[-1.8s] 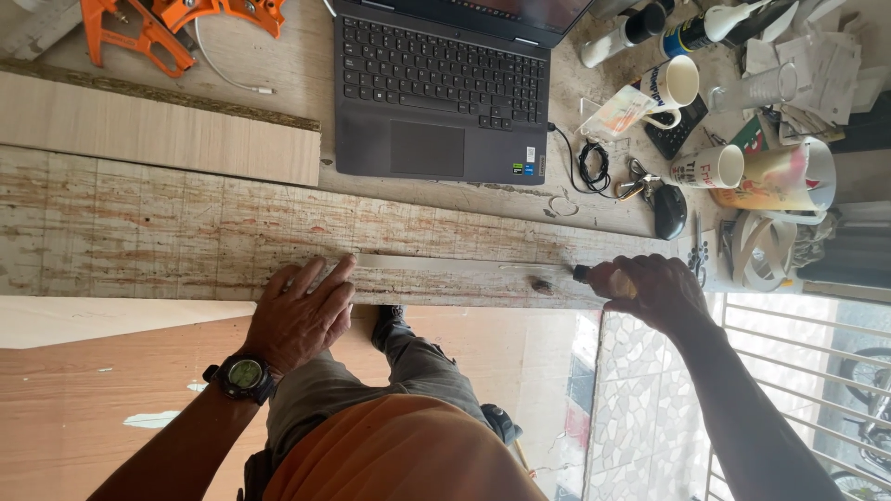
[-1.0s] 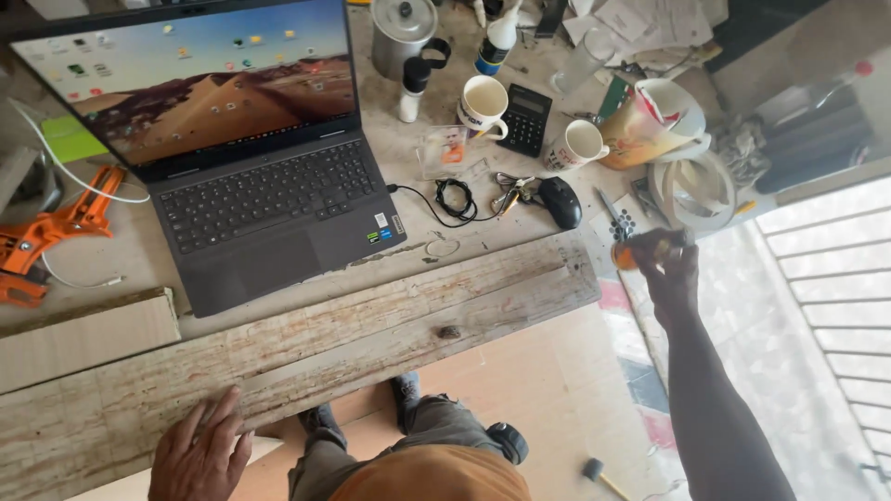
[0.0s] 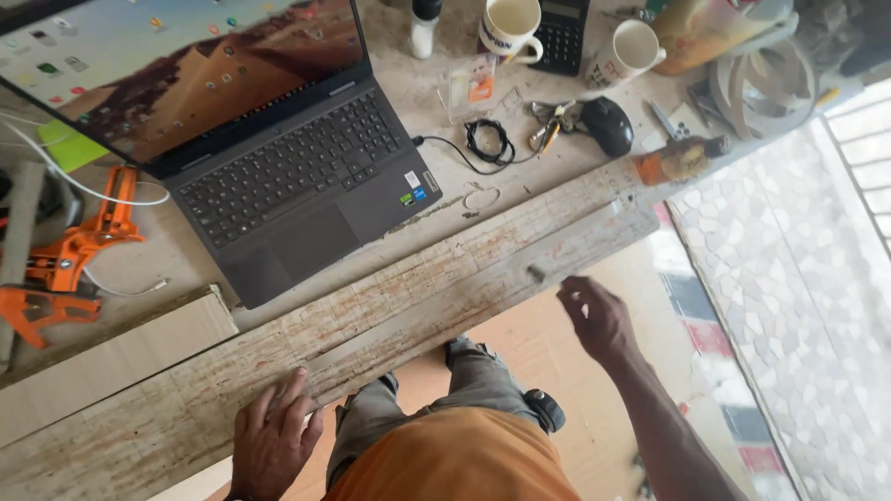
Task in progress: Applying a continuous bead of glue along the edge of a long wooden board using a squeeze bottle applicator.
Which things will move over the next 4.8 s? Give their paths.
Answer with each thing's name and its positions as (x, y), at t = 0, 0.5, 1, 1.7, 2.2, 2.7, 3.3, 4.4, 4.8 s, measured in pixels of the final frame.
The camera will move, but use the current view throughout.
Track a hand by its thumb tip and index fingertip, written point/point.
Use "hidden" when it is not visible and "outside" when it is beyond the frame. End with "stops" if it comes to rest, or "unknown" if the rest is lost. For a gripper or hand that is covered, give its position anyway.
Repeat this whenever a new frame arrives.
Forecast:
small glue brush: (539, 276) (527, 270) (522, 270) (510, 274) (512, 267) (512, 272) (481, 286) (500, 282) (493, 284)
right hand: (562, 296)/(564, 288) (545, 287)/(543, 278) (541, 288)/(537, 280) (533, 288)/(528, 285) (536, 282)/(529, 278) (534, 285)/(528, 284) (501, 297)/(496, 294) (519, 295)/(515, 299) (514, 298)/(508, 296)

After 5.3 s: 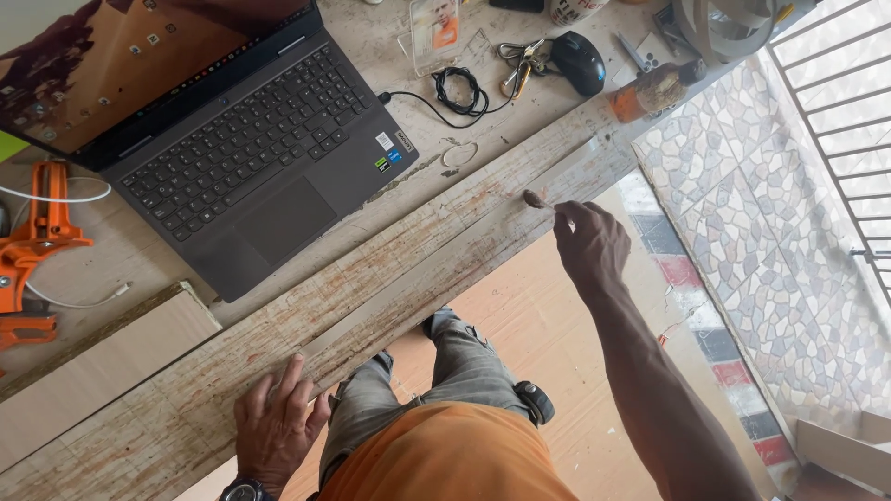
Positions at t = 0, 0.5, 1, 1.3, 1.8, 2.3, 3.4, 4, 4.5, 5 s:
small glue brush: (537, 200) (480, 243) (430, 276) (451, 265) (473, 250) (499, 225) (583, 156) (483, 175) (472, 187) (472, 187)
long pale edge banding strip: (448, 246) (448, 246) (448, 246) (448, 246) (448, 246) (448, 246) (448, 246) (468, 232) (472, 227) (438, 265)
left hand: (325, 396)/(309, 382) (327, 394)/(310, 384) (327, 396)/(311, 383) (326, 396)/(311, 384) (326, 396)/(311, 384) (323, 395)/(307, 382) (334, 395)/(323, 383) (357, 355)/(339, 325) (331, 345)/(339, 310) (284, 394)/(297, 357)
right hand: (562, 215)/(556, 213) (513, 246)/(503, 250) (462, 278)/(458, 288) (485, 268)/(474, 280) (498, 260)/(490, 260) (532, 236)/(521, 238) (612, 172)/(605, 165) (516, 169)/(505, 162) (518, 183)/(506, 156) (539, 203)/(525, 169)

